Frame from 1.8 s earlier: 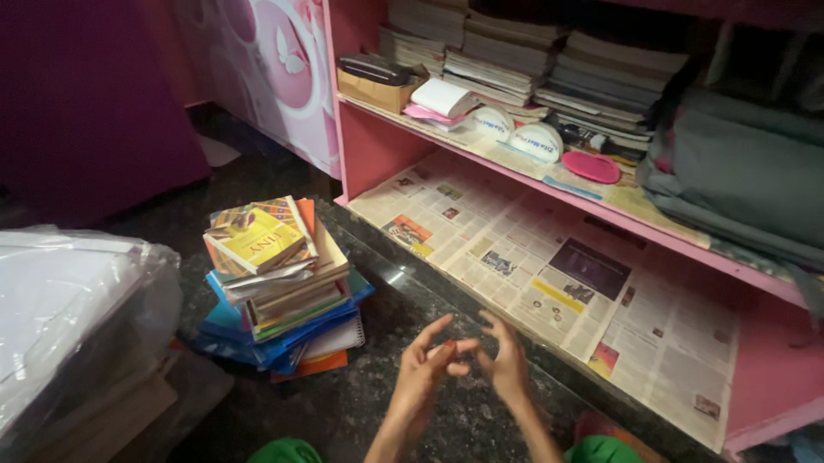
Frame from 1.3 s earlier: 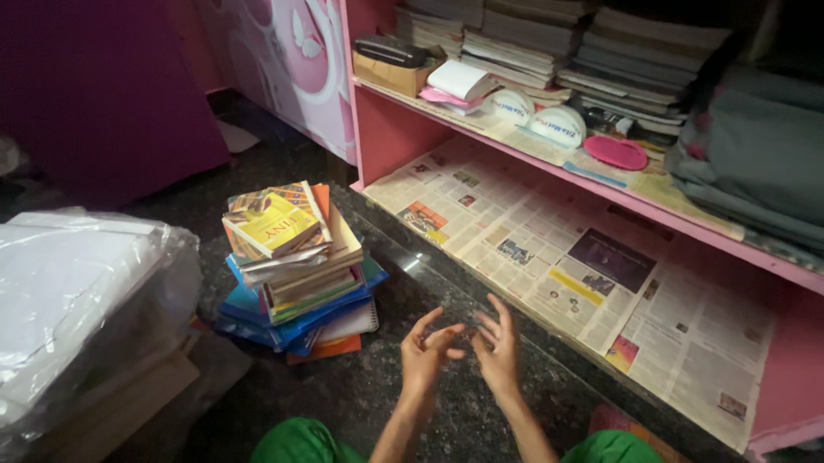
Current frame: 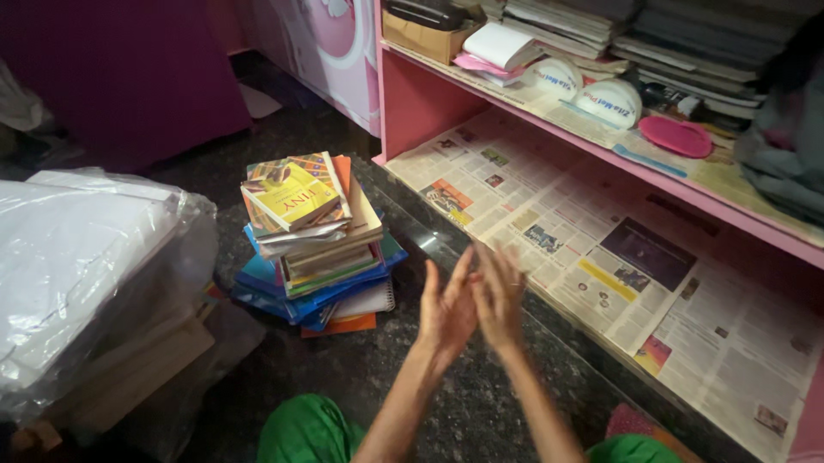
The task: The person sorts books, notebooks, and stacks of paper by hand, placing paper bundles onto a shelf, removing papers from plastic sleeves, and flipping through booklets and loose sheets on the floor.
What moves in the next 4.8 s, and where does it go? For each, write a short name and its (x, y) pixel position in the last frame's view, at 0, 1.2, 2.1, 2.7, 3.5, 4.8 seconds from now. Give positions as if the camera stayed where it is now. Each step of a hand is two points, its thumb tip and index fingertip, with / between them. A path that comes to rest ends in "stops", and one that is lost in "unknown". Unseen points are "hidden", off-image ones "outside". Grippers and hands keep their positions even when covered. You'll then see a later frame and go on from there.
left hand: (428, 263)/(473, 255) (312, 237)/(326, 240) (312, 307)/(306, 288) (375, 306)/(373, 312) (331, 339)/(342, 314) (360, 307)/(363, 302)
right hand: (474, 276)/(480, 243) (482, 338)/(481, 335) (478, 338)/(472, 341) (471, 345)/(465, 341) (465, 353)/(460, 350) (455, 363)/(452, 360)

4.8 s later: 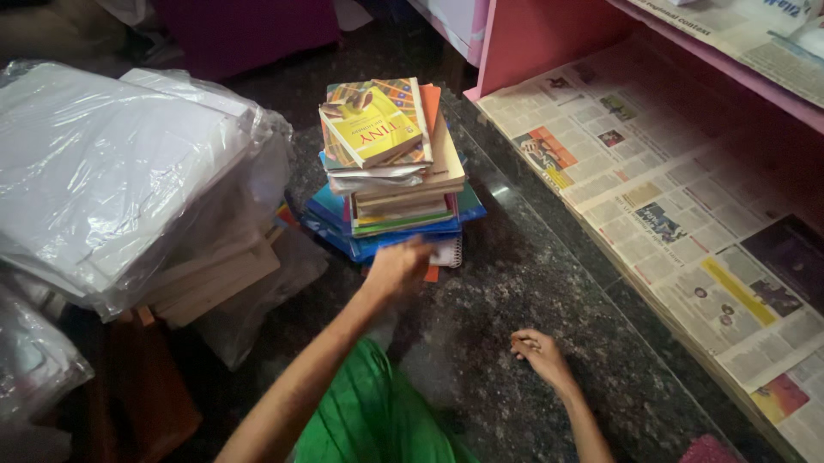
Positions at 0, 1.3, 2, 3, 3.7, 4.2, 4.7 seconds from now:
bunch of books with yellow TINY book on top: (375, 125) (387, 131) (387, 158) (492, 297) (542, 308) (513, 305) (515, 306)
left hand: (424, 264)/(428, 259) (377, 145)/(344, 153) (375, 180)/(360, 176) (472, 335)/(463, 294) (521, 350)/(502, 278) (486, 309)/(461, 267) (495, 394)/(471, 315)
right hand: (514, 340)/(512, 336) (529, 338)/(528, 327) (531, 340)/(526, 333) (543, 288)/(542, 275) (578, 290)/(580, 278) (540, 283)/(556, 263) (546, 319)/(568, 285)

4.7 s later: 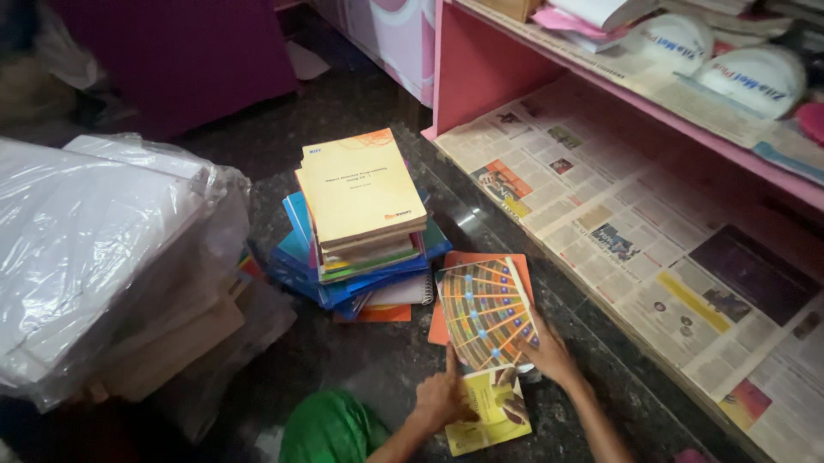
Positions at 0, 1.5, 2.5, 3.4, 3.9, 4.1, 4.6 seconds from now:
bunch of books with yellow TINY book on top: (485, 329) (461, 352) stops
plastic-wrapped bundle of blank white paper: (80, 251) (80, 251) (127, 245) (195, 325) (278, 254) (429, 200) (576, 269)
left hand: (474, 422)/(444, 343) (396, 270)/(434, 263) (48, 310)/outside (41, 444)/outside (180, 393)/(138, 341) (340, 329)/(304, 261) (501, 295)/(492, 250)
right hand: (517, 339)/(533, 303) (385, 290)/(387, 264) (184, 216)/(221, 201) (218, 279)/(260, 271) (373, 279)/(362, 247) (502, 277)/(500, 240) (601, 298)/(637, 248)

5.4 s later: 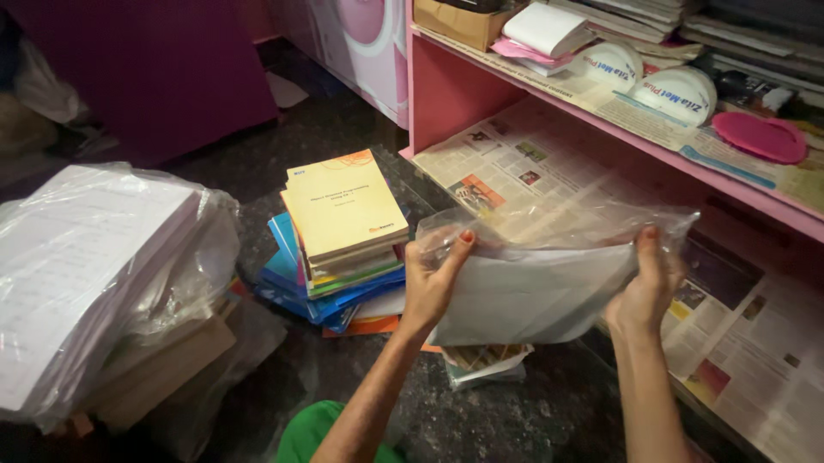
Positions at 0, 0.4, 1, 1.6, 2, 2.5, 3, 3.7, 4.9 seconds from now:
plastic-wrapped bundle of blank white paper: (541, 286) (548, 296) (538, 334) (534, 339) (515, 332) (505, 309) (510, 197) (501, 173) (492, 118)
left hand: (473, 234)/(476, 232) (456, 195)/(468, 215) (552, 287)/(560, 244) (529, 323)/(513, 288) (508, 304)/(497, 282) (454, 268)/(463, 261) (496, 129)/(492, 135) (489, 235)/(483, 224) (532, 253)/(528, 232)
right hand: (648, 233)/(634, 241) (692, 189)/(672, 200) (603, 239)/(605, 241) (601, 241)/(597, 238) (550, 386)/(549, 359) (548, 341)/(552, 337) (558, 206)/(546, 213) (529, 182)/(525, 183) (474, 171)/(519, 137)

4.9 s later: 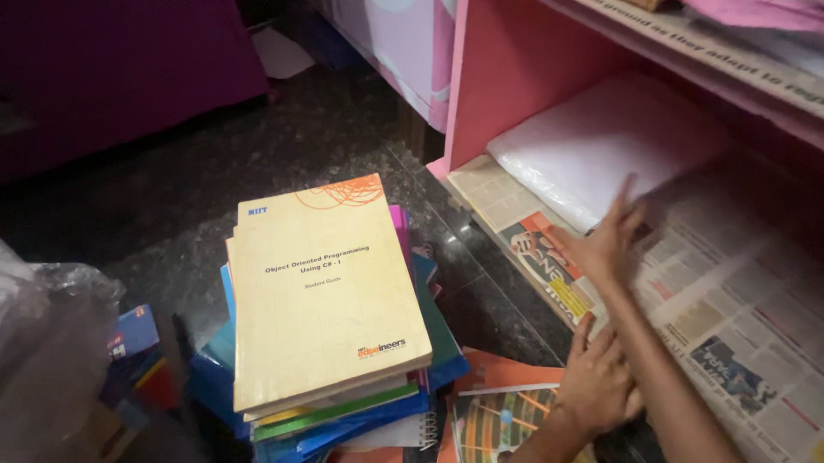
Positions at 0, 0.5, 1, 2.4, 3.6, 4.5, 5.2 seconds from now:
plastic-wrapped bundle of blank white paper: (605, 148) (612, 148) (626, 177) stops
left hand: (645, 388)/(639, 346) (643, 397)/(645, 344) (592, 419)/(604, 380) outside outside outside outside
right hand: (552, 227)/(641, 179) (567, 212)/(590, 173) (568, 306)/(579, 272) outside outside/(153, 451) outside outside

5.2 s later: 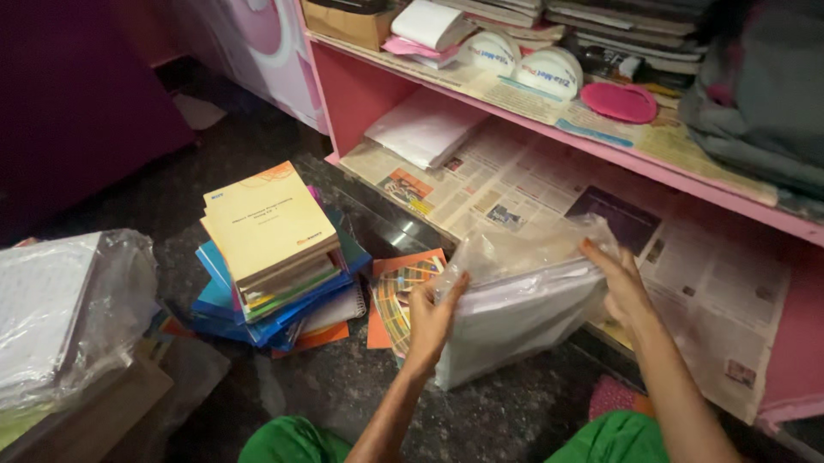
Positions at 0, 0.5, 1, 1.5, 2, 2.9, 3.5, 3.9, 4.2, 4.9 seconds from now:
plastic-wrapped bundle of handwritten sheets: (521, 315) (522, 317) (511, 320) (530, 314) (520, 315) (490, 254) (425, 129) (434, 120) (427, 119) (428, 114)
left hand: (469, 279)/(474, 282) (455, 284)/(451, 297) (446, 288)/(458, 247) (488, 342)/(470, 305) (458, 321)/(445, 297) (439, 306)/(422, 305) (405, 132)/(403, 140) (417, 157)/(413, 173) (405, 173)/(394, 166) (403, 194)/(401, 184)
right hand: (588, 246)/(600, 235) (578, 246)/(583, 226) (561, 302)/(555, 253) (581, 303)/(580, 272) (553, 309)/(557, 282) (551, 202)/(542, 200) (479, 115)/(483, 122) (443, 147)/(482, 134) (413, 169)/(427, 140) (427, 162)/(447, 130)

